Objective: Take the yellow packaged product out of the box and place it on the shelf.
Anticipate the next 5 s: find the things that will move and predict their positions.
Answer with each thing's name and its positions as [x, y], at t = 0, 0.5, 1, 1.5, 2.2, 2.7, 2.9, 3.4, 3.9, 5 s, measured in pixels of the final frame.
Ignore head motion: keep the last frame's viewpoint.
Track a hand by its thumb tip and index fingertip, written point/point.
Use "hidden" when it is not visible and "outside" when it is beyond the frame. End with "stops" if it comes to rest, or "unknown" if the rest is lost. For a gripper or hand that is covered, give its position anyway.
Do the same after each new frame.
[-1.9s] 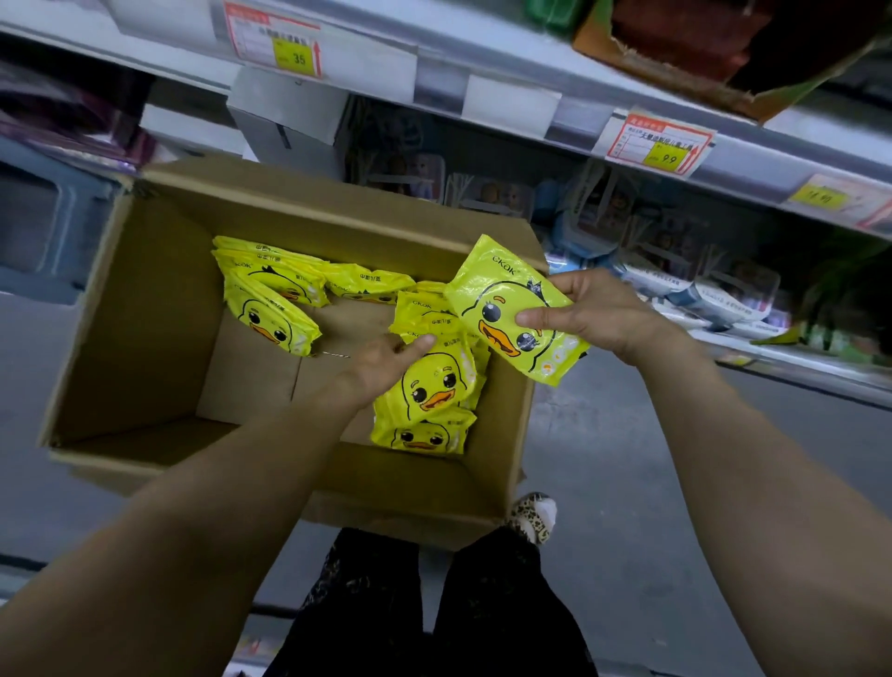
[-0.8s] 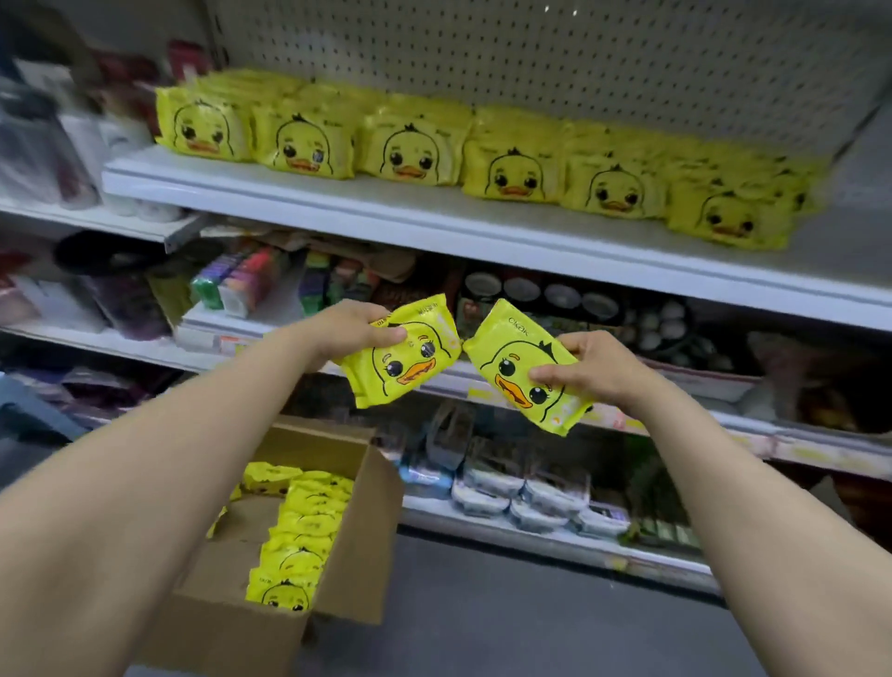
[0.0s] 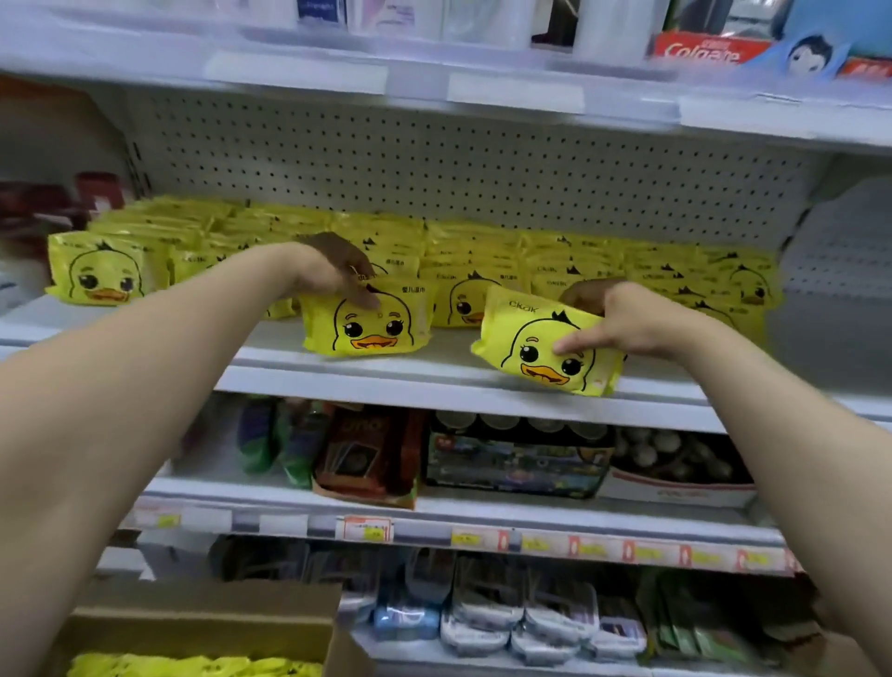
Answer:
yellow duck wipes pack: [549, 345] [488, 315] stops
yellow duck wipes pack: [368, 320] [357, 304] [383, 308] [402, 317] [362, 300] stops
left hand: [384, 306]/[370, 279] [364, 292]/[362, 274] [393, 295]/[393, 272] [386, 297]/[384, 278] [350, 268]/[336, 262] [346, 262]/[335, 237] [338, 292]/[318, 265] [234, 535]/[203, 475] outside/[97, 673] outside
right hand: [551, 350]/[555, 316] [486, 317]/[488, 294] [470, 290]/[475, 256] [441, 296]/[442, 285] [390, 274]/[405, 259] [391, 287]/[397, 243] [397, 309]/[398, 262] [313, 532]/[314, 455] outside/[207, 610] outside

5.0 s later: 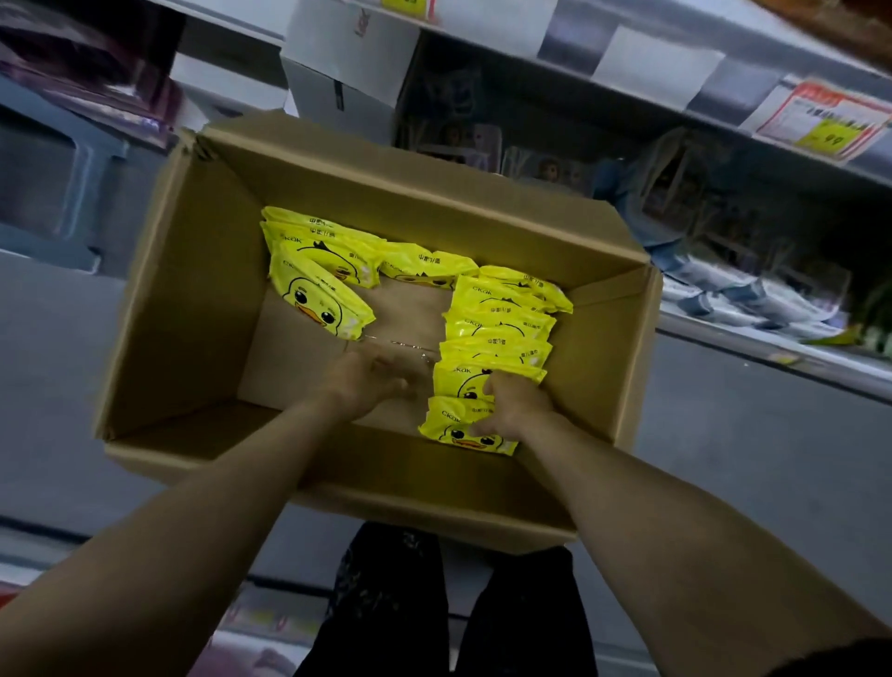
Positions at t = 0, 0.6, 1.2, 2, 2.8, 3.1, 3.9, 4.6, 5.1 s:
yellow duck wipes pack: [468, 426] [496, 360] [603, 341] outside hidden hidden hidden hidden hidden
yellow duck wipes pack: [481, 381] [481, 381] [492, 394] [625, 382] hidden hidden hidden hidden hidden
left hand: [400, 387]/[392, 369] [406, 343]/[400, 345] [483, 420]/[478, 369] [647, 393]/[627, 368] unknown
right hand: [466, 435]/[487, 396] [497, 340]/[503, 314] [600, 364]/[591, 334] outside unknown

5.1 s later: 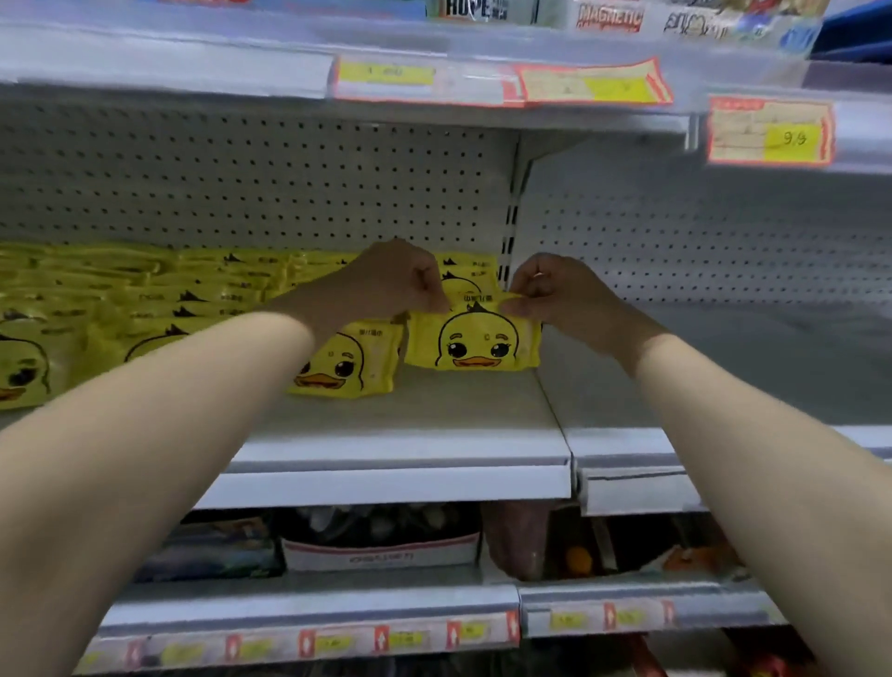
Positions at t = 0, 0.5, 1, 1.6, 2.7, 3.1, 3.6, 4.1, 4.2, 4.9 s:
yellow duck wipes pack: [474, 335] [457, 309] [455, 309] [459, 296] stops
left hand: [450, 309]/[438, 301] [436, 289]/[427, 283] [435, 287]/[427, 280] [345, 319]/[334, 275] outside outside outside outside outside outside
right hand: [503, 311]/[515, 295] [473, 290]/[482, 271] [470, 289]/[479, 273] [433, 333]/[440, 268] outside outside outside outside outside outside

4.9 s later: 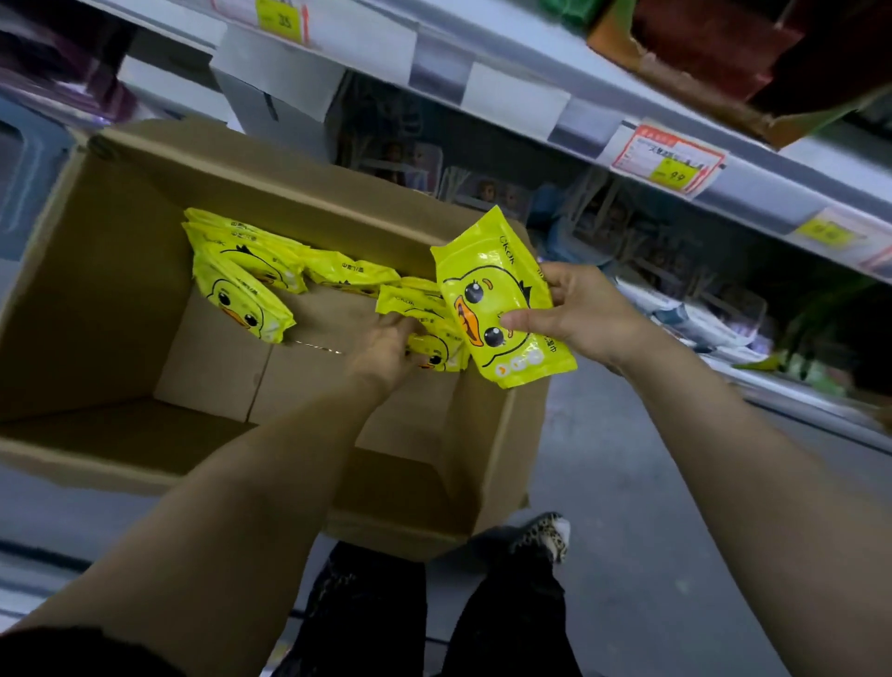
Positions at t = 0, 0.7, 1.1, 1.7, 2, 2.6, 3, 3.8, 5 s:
yellow duck wipes pack: [502, 299] [523, 303] [631, 355] outside hidden hidden hidden hidden hidden
yellow duck wipes pack: [429, 345] [428, 407] [393, 358] outside hidden hidden hidden hidden hidden
left hand: [425, 360]/[417, 333] [431, 418]/[423, 401] [408, 372]/[401, 355] outside unknown
right hand: [503, 327]/[500, 294] [531, 333]/[532, 303] [649, 400]/[647, 364] outside unknown

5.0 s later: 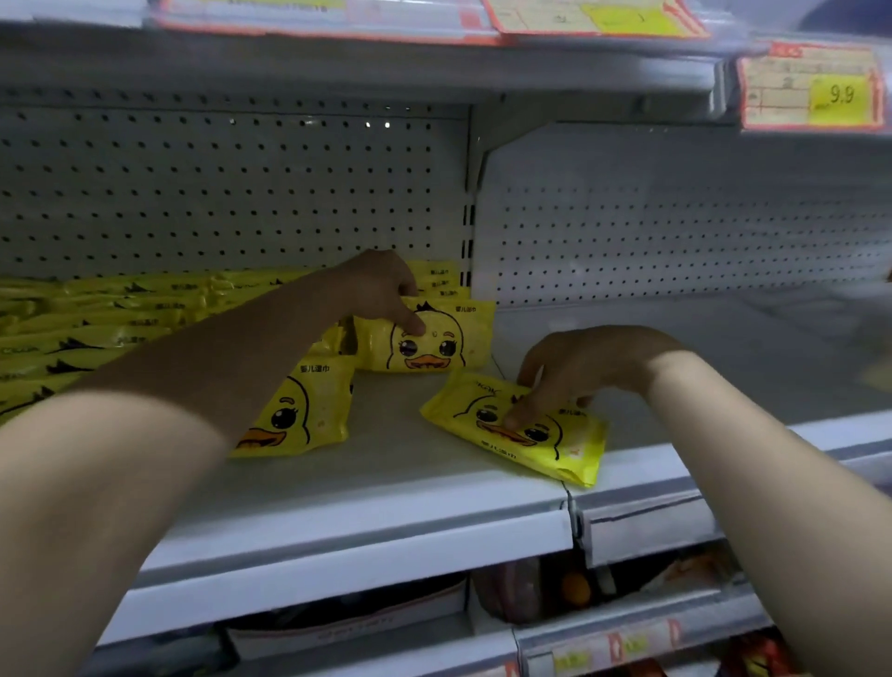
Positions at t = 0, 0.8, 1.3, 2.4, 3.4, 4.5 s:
yellow duck wipes pack: [519, 426] [433, 370] [422, 364] [361, 420] stops
yellow duck wipes pack: [425, 338] [389, 318] [389, 318] hidden hidden hidden
left hand: [427, 330]/[410, 299] [383, 247]/[360, 227] [349, 277]/[338, 256] unknown
right hand: [503, 421]/[521, 403] [437, 369]/[419, 329] [417, 343]/[418, 297] unknown

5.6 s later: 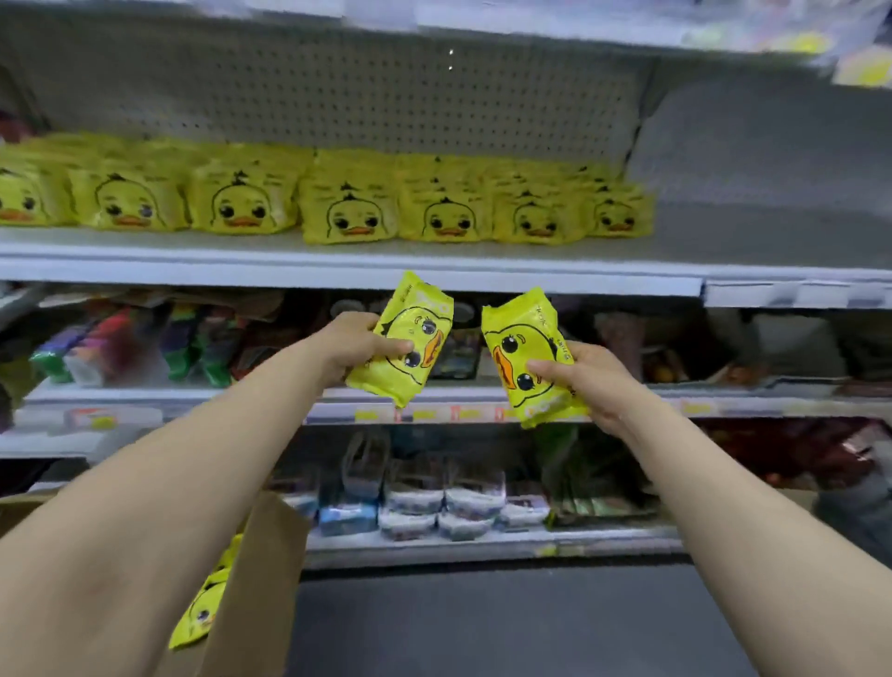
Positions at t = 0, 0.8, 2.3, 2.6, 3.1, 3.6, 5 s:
yellow duck wipes pack: [404, 339] [625, 218] [636, 193] [636, 193] hidden hidden hidden
yellow duck wipes pack: [531, 357] [722, 238] [629, 234] [632, 232] [632, 226] [632, 226] hidden
left hand: [411, 355]/[405, 348] [635, 219]/[618, 204] [624, 220]/[604, 203] [628, 216]/[607, 192] [586, 216]/[557, 197] [380, 345]/[330, 321] [40, 581]/[39, 563]
right hand: [528, 371]/[525, 360] [724, 246]/[724, 238] [653, 212]/[652, 206] [663, 204]/[664, 195] [629, 223]/[637, 199] [473, 339]/[478, 300] [151, 573]/[178, 554]

